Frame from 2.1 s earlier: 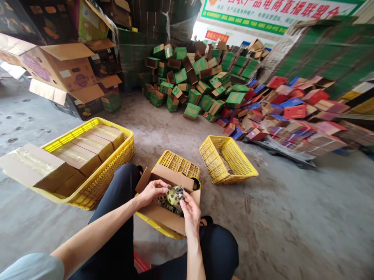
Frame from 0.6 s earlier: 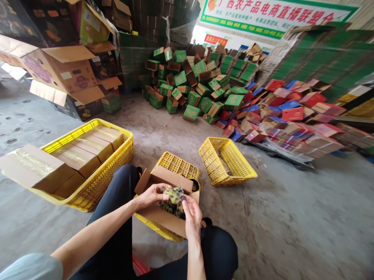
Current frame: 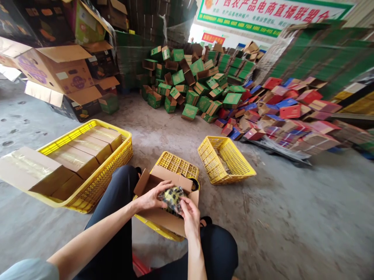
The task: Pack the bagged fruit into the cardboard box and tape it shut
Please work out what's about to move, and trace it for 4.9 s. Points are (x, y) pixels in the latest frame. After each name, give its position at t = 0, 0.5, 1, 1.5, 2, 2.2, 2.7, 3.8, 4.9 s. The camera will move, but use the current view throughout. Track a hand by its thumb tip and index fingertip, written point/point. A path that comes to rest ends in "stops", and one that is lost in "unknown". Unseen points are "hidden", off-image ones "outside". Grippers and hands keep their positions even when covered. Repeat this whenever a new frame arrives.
left hand: (168, 209)/(173, 186) (169, 196)/(171, 191) (168, 193)/(170, 192) (166, 186)/(168, 185) (160, 178)/(168, 186) (166, 189)/(165, 190) (165, 189)/(168, 180) (166, 184)/(171, 185) (164, 187)/(165, 174)
right hand: (181, 199)/(180, 197) (180, 201)/(179, 197) (180, 200)/(179, 198) (182, 199)/(181, 197) (177, 203)/(175, 201) (172, 206)/(170, 204) (182, 201)/(181, 193) (181, 199)/(181, 198) unknown

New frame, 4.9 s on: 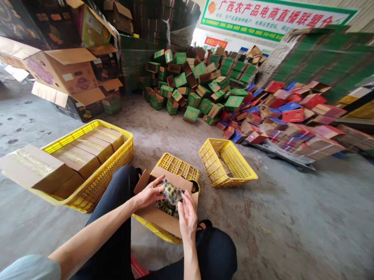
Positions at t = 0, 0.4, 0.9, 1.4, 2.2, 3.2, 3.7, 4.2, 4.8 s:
left hand: (164, 188)/(165, 175) (165, 196)/(169, 178) (166, 194)/(170, 183) (166, 192)/(170, 188) (167, 194)/(171, 192) (167, 191)/(165, 195) (166, 192)/(169, 184) (166, 192)/(170, 190) (167, 193)/(167, 197)

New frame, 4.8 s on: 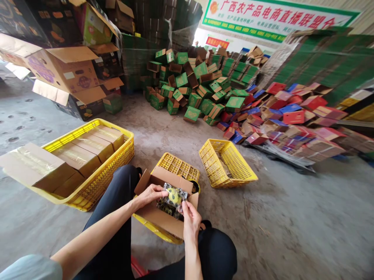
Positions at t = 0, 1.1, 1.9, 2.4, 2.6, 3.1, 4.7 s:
yellow-green fruit in black-dotted bag: hidden (179, 203) (180, 198) (174, 199) (173, 198) (172, 197) (171, 194)
left hand: (168, 193)/(168, 197) (163, 182)/(164, 179) (170, 198)/(172, 189) (169, 196)/(175, 194) (169, 196)/(172, 198) (168, 202)/(171, 189) (166, 186)/(171, 189)
right hand: (184, 201)/(180, 201) (159, 201)/(153, 201) (178, 201)/(189, 191) unknown

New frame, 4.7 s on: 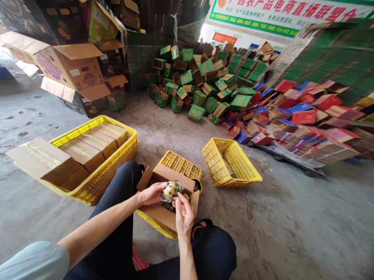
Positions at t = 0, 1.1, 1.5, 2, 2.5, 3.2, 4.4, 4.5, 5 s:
yellow-green fruit in black-dotted bag: (174, 191) (174, 200) (173, 196) (178, 192) (178, 192) hidden hidden hidden hidden
left hand: (168, 184)/(174, 186) (170, 195)/(174, 192) (169, 189)/(171, 184) (161, 186)/(165, 184) (157, 186)/(161, 181) (179, 189)/(177, 190) (170, 191)/(171, 189) (170, 190)/(172, 188) (169, 184)/(172, 184)
right hand: (178, 200)/(177, 193) (185, 196)/(182, 197) (181, 197)/(185, 190) (187, 197)/(189, 192) (185, 198)/(185, 195) (189, 199)/(187, 195) (186, 198)/(184, 197) (187, 198)/(185, 197) (190, 199)/(188, 197)

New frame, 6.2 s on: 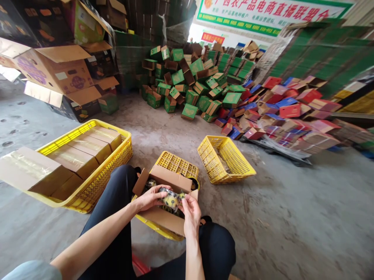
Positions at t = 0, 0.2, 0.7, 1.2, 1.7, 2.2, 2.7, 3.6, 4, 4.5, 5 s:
left hand: (166, 193)/(170, 187) (166, 194)/(169, 187) (167, 196)/(170, 187) (165, 186)/(167, 184) (166, 195)/(166, 178) (167, 195)/(169, 183) (166, 193)/(166, 179) (166, 189)/(169, 186) (165, 192)/(166, 186) (167, 195)/(168, 179) (167, 194)/(169, 183)
right hand: (184, 198)/(184, 195) (182, 197)/(180, 193) (183, 198)/(181, 196) (178, 200)/(177, 200) (178, 197)/(181, 189) (176, 200)/(182, 190) (173, 200)/(184, 187) (171, 204)/(174, 199) (173, 201)/(181, 188) (176, 200)/(183, 189) (172, 203)/(177, 192)

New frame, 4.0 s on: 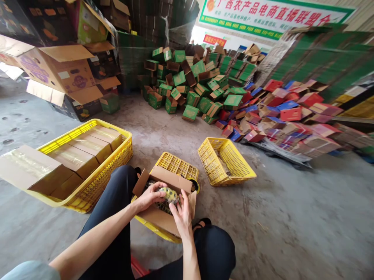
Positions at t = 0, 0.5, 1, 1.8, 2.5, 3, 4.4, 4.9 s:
yellow-green fruit in black-dotted bag: hidden hidden hidden hidden (170, 191) (174, 192) (179, 200) (181, 200)
left hand: (165, 193)/(166, 187) (166, 197)/(168, 180) (167, 195)/(169, 185) (158, 188)/(162, 175) (155, 194)/(162, 183) (161, 202)/(162, 204) (166, 195)/(167, 182) (167, 196)/(168, 184)
right hand: (173, 203)/(181, 190) (176, 202)/(183, 190) (171, 205)/(177, 193) (164, 199)/(161, 194) (175, 195)/(173, 187) (180, 195)/(178, 196) (176, 204)/(181, 194) (182, 204)/(187, 194)

